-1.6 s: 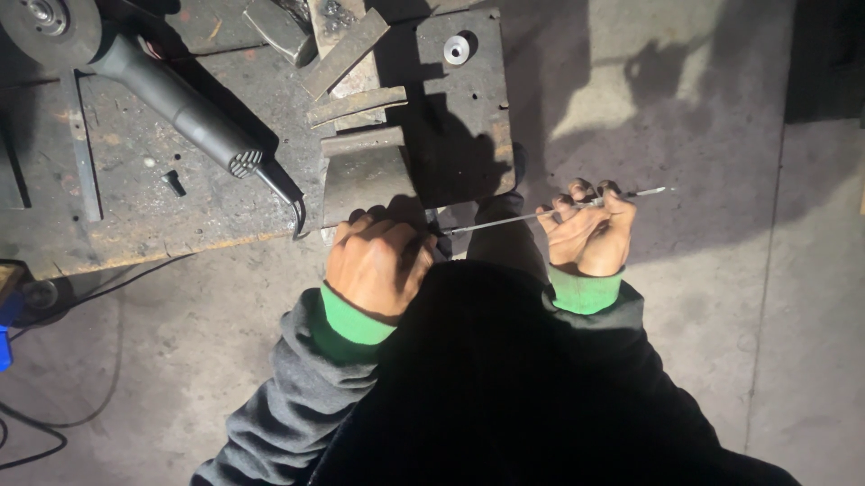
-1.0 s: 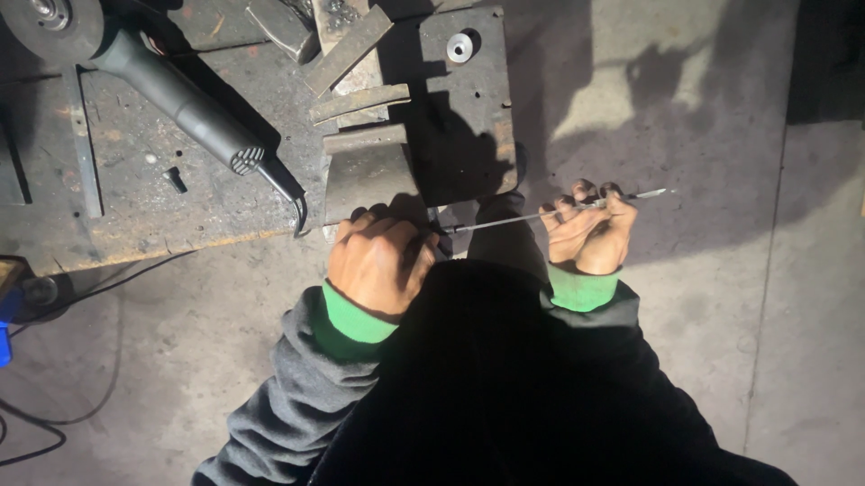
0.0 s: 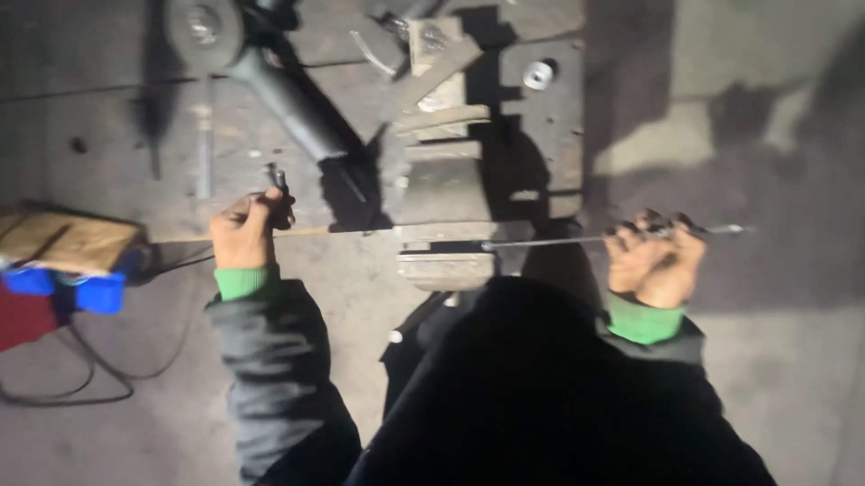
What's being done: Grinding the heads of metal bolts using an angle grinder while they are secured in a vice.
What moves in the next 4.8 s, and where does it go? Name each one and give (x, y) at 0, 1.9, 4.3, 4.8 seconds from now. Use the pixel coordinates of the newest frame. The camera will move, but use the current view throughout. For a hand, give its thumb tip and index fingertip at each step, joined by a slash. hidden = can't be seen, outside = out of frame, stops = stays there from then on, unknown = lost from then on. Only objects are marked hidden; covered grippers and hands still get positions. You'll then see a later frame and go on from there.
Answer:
steel vernier caliper: (638, 235) (633, 237) (776, 397) (776, 392)
short dark bolt: (278, 180) (262, 141) stops
right hand: (685, 229)/(671, 222) (668, 234)/(651, 231) (728, 442)/(707, 334) (725, 443)/(696, 328)

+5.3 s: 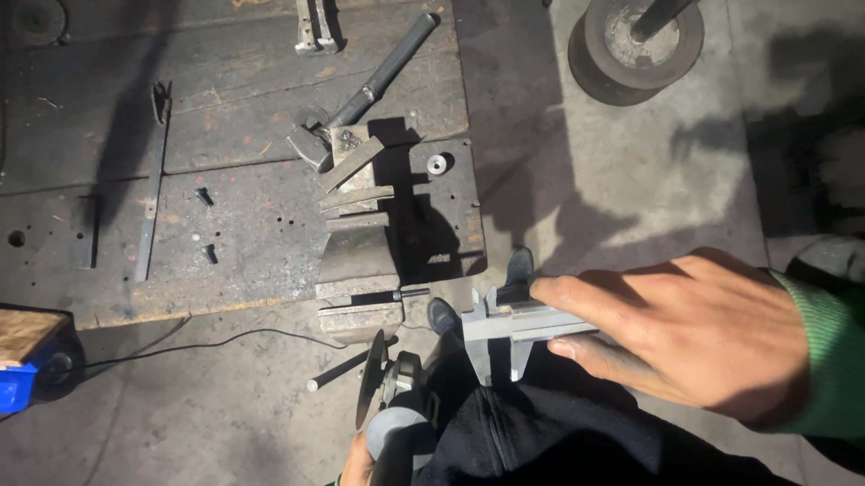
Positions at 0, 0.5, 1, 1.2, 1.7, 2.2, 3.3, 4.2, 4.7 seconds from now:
angle grinder: (396, 417) (402, 419) (405, 428) (403, 428) (409, 440) (423, 450) (445, 404) (457, 414) (455, 398)
steel vernier caliper: (592, 319) (593, 315) (627, 184) (608, 227) (550, 283) (538, 289) (528, 297) stops
left hand: (400, 440)/(414, 426) (404, 438)/(409, 422) (410, 447)/(428, 435) (408, 454)/(398, 421) outside/(386, 433) outside/(396, 443) (465, 439)/(443, 401) (471, 442)/(450, 412) (468, 431)/(455, 403)
right hand: (571, 365)/(533, 281) (577, 357)/(534, 282) (645, 196)/(621, 190) (618, 230)/(611, 222) (578, 276)/(566, 273) (561, 282)/(554, 283) (557, 288)/(548, 287) (550, 287)/(541, 284) (550, 289)/(541, 285)

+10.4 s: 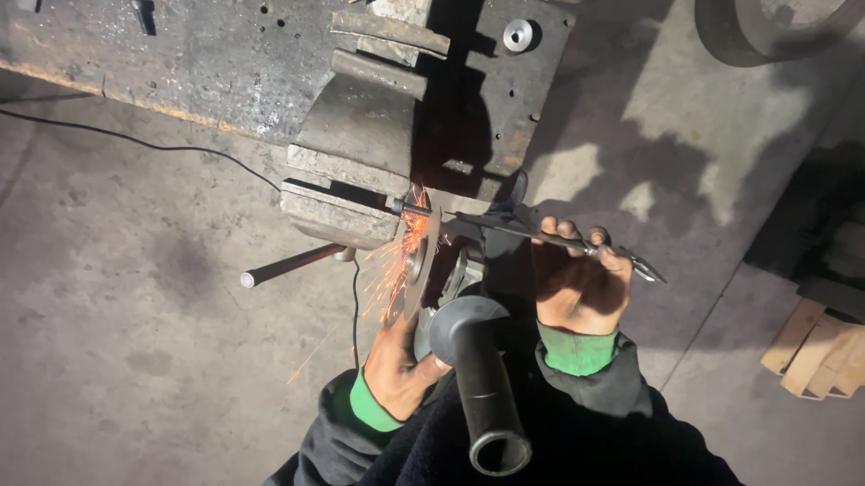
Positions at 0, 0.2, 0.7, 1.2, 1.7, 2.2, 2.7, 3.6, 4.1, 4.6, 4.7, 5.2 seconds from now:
angle grinder: (449, 317) (448, 319) (444, 326) (439, 325) (412, 381) (444, 367) (486, 346) (490, 320) (489, 324) (485, 315) stops
steel vernier caliper: (564, 242) (565, 242) (586, 234) (644, 159) (615, 32) outside hidden hidden hidden hidden hidden hidden
left hand: (457, 357)/(447, 309) (455, 358)/(446, 315) (452, 363)/(441, 308) (445, 364)/(433, 304) (415, 416)/(397, 368) (444, 395)/(428, 357) (509, 388)/(470, 327) (497, 327)/(477, 285) (498, 328)/(484, 295) stops
right hand: (606, 250)/(596, 241) (608, 250)/(595, 239) (626, 244)/(614, 234) (702, 164)/(675, 153) outside outside (551, 66)/(532, 47) unknown

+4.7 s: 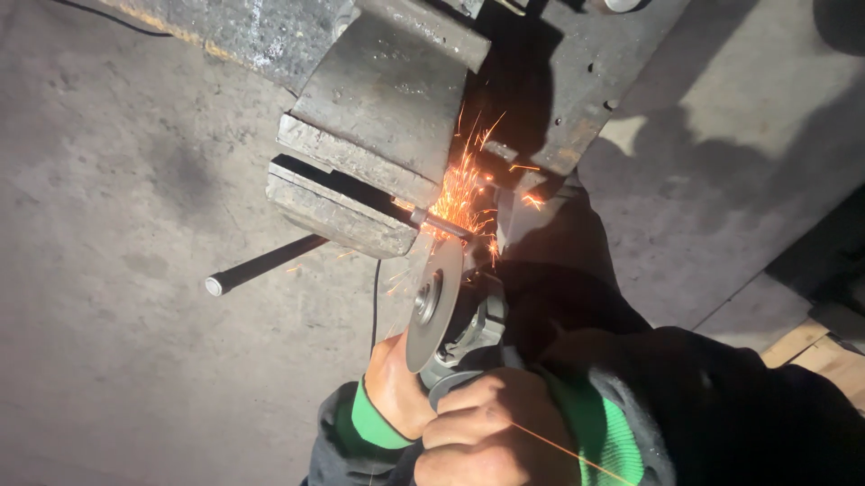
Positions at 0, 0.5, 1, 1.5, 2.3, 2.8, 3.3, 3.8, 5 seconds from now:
angle grinder: (459, 358) (459, 356) (454, 353) (451, 352) (451, 351) (450, 348) (449, 346) stops
left hand: (470, 371)/(467, 326) (467, 367)/(464, 323) (468, 358)/(463, 291) (459, 353)/(466, 313) (463, 358)/(460, 293) (471, 367)/(460, 334) (465, 359)/(462, 316) (447, 353)/(451, 314) (470, 373)/(453, 314)
right hand: outside/(490, 472) (437, 481)/(467, 471) outside/(476, 466) outside/(487, 459) outside/(492, 456) (470, 485)/(488, 457) (461, 479)/(491, 452) (459, 481)/(490, 450) outside/(449, 480)

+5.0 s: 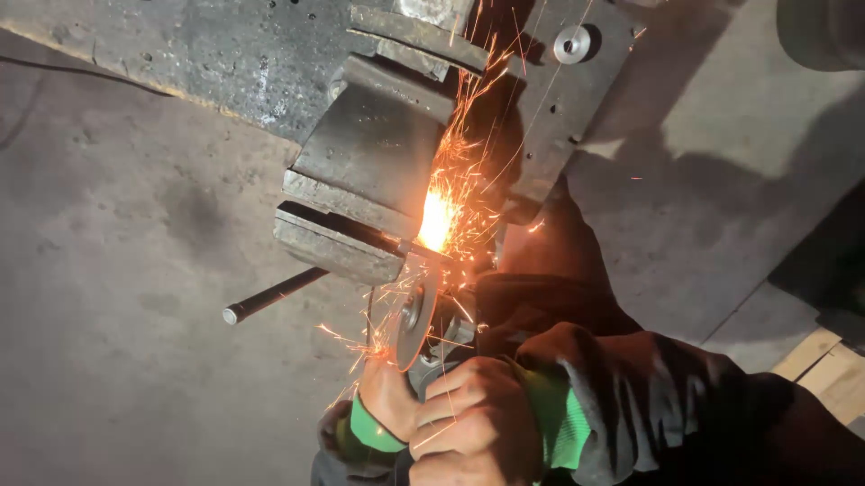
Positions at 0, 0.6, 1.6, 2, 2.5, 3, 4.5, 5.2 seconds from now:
left hand: (463, 384)/(444, 328) (471, 373)/(454, 310) outside/(438, 462) (448, 388)/(444, 357) (435, 376)/(442, 350) (454, 387)/(447, 346) (425, 376)/(430, 356) (463, 385)/(445, 346)
right hand: outside (455, 398)/(465, 387) (446, 483)/(468, 463) (436, 484)/(465, 460) (442, 484)/(469, 459) (440, 482)/(460, 460) outside/(450, 466) outside/(475, 455)

